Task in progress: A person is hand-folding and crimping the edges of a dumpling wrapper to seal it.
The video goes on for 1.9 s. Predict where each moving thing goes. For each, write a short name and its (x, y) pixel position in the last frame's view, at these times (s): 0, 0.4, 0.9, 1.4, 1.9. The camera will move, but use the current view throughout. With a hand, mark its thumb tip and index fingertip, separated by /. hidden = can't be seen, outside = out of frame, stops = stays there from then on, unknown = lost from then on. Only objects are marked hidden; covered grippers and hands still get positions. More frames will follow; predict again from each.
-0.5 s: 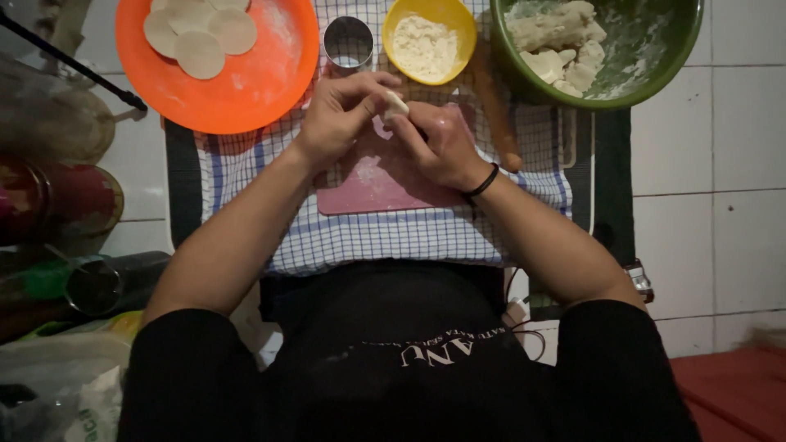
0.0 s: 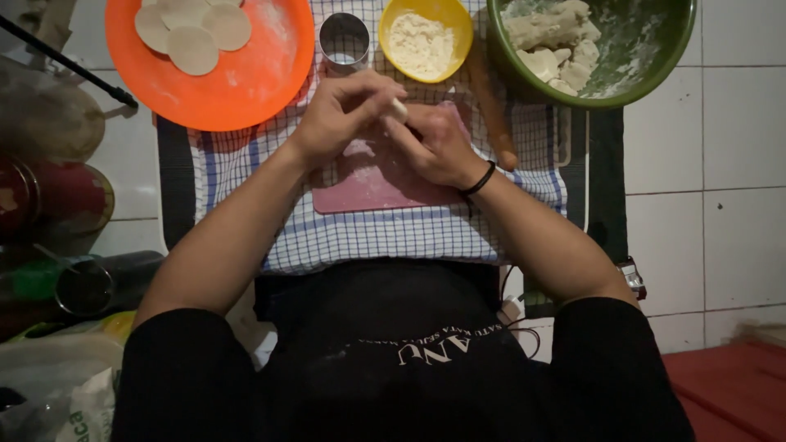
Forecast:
left hand: (389, 100)/(403, 96) (394, 119)/(391, 123) (398, 127)/(401, 114) (390, 103)/(393, 100) (393, 115)/(388, 122)
right hand: (390, 125)/(388, 129) (392, 142)/(395, 145) (396, 142)/(400, 145) (391, 133)/(386, 132) (392, 140)/(390, 142)

